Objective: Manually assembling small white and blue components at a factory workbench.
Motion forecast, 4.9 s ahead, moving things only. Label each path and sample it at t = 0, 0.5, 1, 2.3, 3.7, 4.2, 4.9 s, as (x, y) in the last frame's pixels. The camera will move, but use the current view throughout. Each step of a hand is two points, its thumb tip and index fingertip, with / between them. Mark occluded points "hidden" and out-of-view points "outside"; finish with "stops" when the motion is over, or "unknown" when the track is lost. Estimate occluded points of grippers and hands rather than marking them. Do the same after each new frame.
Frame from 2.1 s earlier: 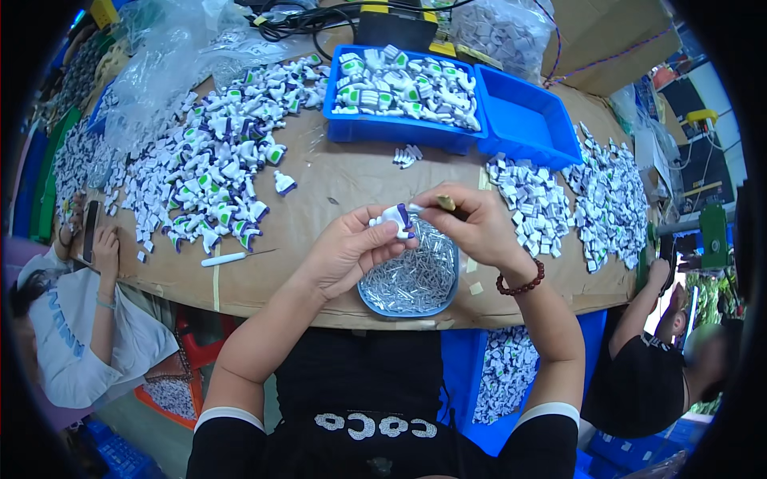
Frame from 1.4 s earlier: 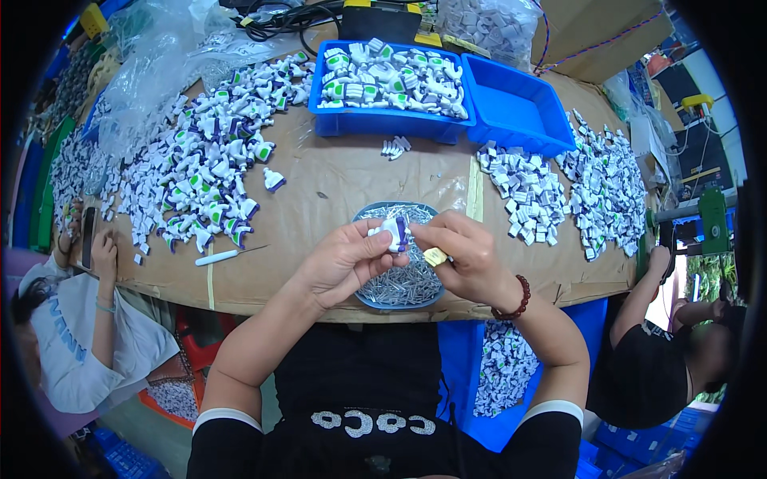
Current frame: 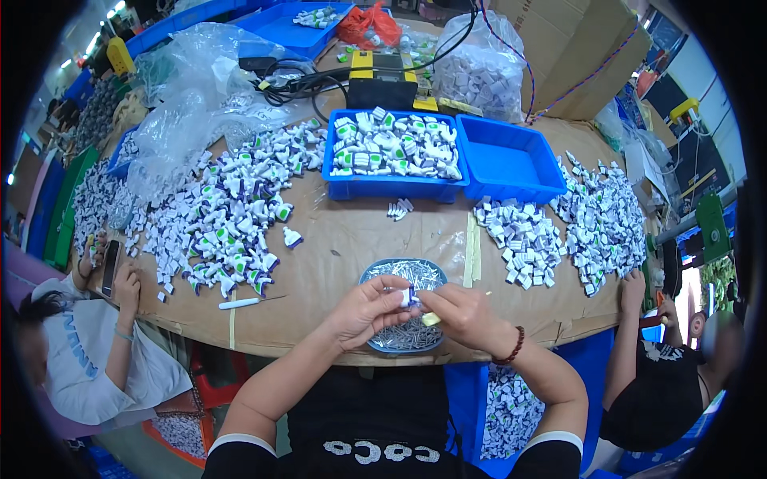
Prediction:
white and purple toy torso: (405, 297) (396, 295) (385, 299) (416, 292) (402, 306) (391, 292) (402, 311)
small gold-handled tool: (431, 319) (504, 253) (501, 255) (479, 263) (453, 294) (437, 289) (413, 323)
small white plastic piece: hidden (415, 295) hidden (433, 293) (413, 318) hidden hidden
small white plastic piece: hidden hidden hidden (458, 274) (418, 297) hidden hidden
left hand: (398, 297)/(404, 286) (396, 296)/(401, 285) (391, 297)/(397, 287) (413, 290)/(419, 282) (408, 312)/(403, 301) (388, 284)/(403, 297) (402, 303)/(415, 315)
right hand: (444, 305)/(430, 292) (513, 258)/(513, 253) (514, 258)/(515, 254) (457, 281)/(453, 270) (424, 305)/(426, 300) (433, 305)/(426, 275) (414, 332)/(403, 302)

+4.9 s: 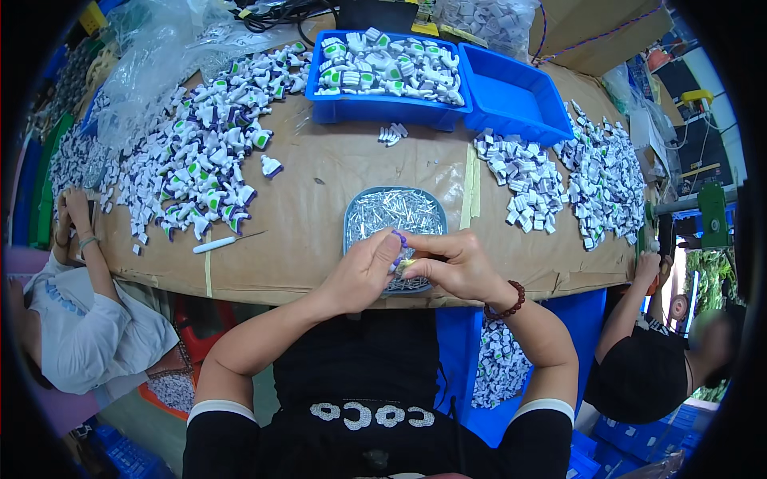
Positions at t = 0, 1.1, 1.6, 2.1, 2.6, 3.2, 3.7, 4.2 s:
white and purple toy torso: (397, 248) (335, 78) (329, 80) (320, 78) stops
white and purple toy torso: (271, 166) (271, 166) (271, 166) (273, 168) (308, 170) (398, 237) (393, 225) (379, 219)
small gold-handled tool: (407, 262) (451, 232) (437, 237) (409, 247) (416, 242) (448, 219) (444, 233) (433, 209)
small metal pin: hidden hidden hidden hidden hidden hidden (411, 232) (398, 217)
left hand: (396, 237)/(409, 252) (327, 89)/(329, 80) (320, 93)/(320, 85) (271, 175)/(277, 155) (319, 181)/(319, 174) (394, 239)/(399, 223) (387, 233)/(389, 219) (383, 227)/(387, 209)
right hand: (409, 273)/(397, 237) (445, 243)/(439, 227) (432, 248)/(427, 233) (426, 253)/(422, 245) (421, 249)/(420, 240) (422, 234)/(419, 225) (421, 239)/(420, 232) (409, 216)/(410, 208)

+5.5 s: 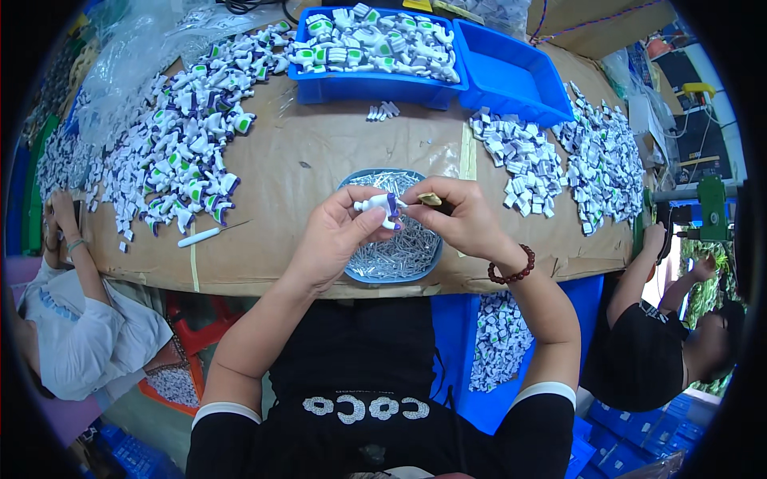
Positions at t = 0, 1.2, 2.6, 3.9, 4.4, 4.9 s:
white and purple toy torso: (382, 208) (389, 224) (401, 235) (391, 230) stops
small gold-handled tool: (430, 200) (439, 238) (425, 250) (504, 212) (491, 185) (452, 196)
small white plastic piece: hidden hidden hidden (514, 200) (484, 181) (414, 205)
left hand: (377, 209)/(384, 196) (378, 222)/(391, 222) (400, 246)/(401, 232) (389, 249)/(395, 227) (385, 226)/(398, 207) (384, 221)/(391, 221)
right hand: (412, 211)/(408, 202) (423, 233)/(415, 223) (435, 246)/(417, 227) (517, 219)/(505, 199) (486, 196)/(487, 187) (419, 214)/(418, 201)

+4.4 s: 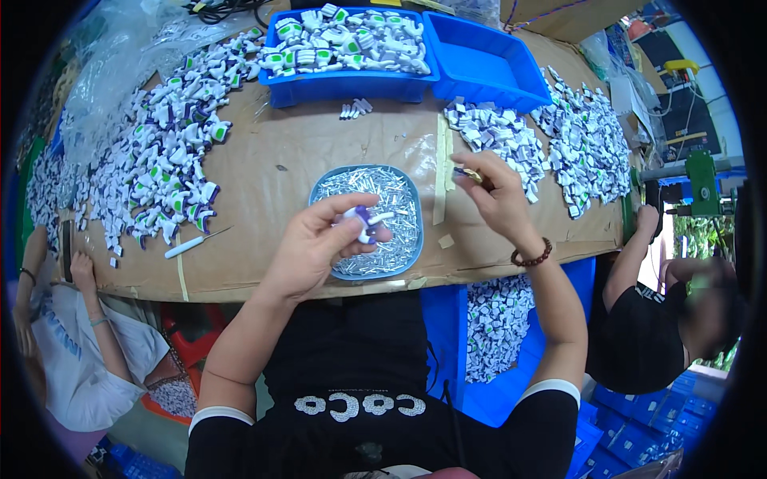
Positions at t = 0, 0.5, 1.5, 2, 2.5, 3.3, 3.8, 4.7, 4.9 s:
white and purple toy torso: (362, 223) (365, 219) (368, 227) (367, 226) (354, 215) (358, 235) (355, 231) (358, 202) (359, 205)
small gold-handled tool: (466, 172) (424, 186) (422, 210) (420, 211) (396, 231) (376, 248) (369, 240) (373, 213) (370, 214)
small white plastic piece: (459, 169) (386, 198) (384, 220) (384, 214) hidden hidden hidden hidden hidden
left hand: (358, 221)/(371, 201) (358, 216)/(365, 215) (365, 227)/(370, 223) (372, 235)/(365, 219) (350, 199)/(369, 221) (351, 222)/(374, 238) (349, 219)/(363, 232) (350, 186)/(366, 211) (352, 194)/(359, 209)
right hand: (462, 183)/(463, 175) (392, 206)/(390, 194) (394, 226)/(393, 219) (395, 222)/(392, 214) (396, 242)/(379, 195) (374, 259)/(359, 221) (368, 250)/(355, 218) (372, 223)/(353, 188) (369, 223)/(350, 191)

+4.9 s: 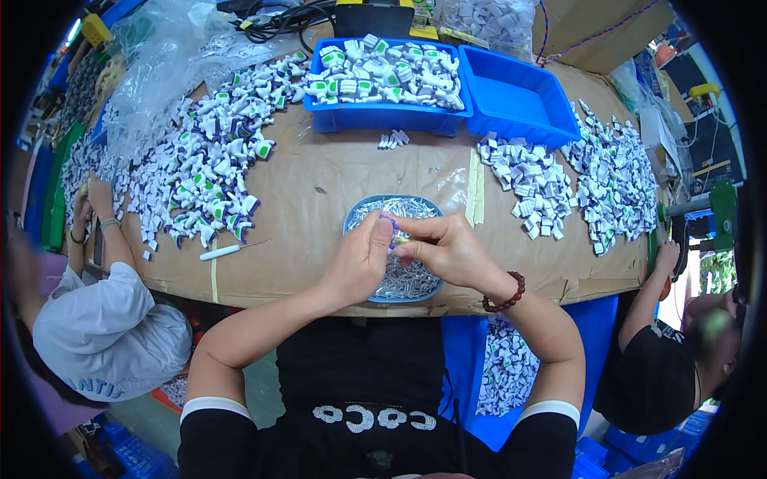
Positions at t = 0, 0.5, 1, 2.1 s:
white and purple toy torso: (391, 232) (414, 106) hidden hidden
small gold-handled tool: (400, 242) (456, 204) (426, 246) (418, 246)
left hand: (385, 222)/(391, 236) (415, 94)/(421, 121) (269, 103)/(271, 99) (328, 232)/(330, 208)
right hand: (399, 250)/(384, 219) (446, 216)/(438, 187) (432, 254)/(427, 241) (426, 251)/(423, 246)

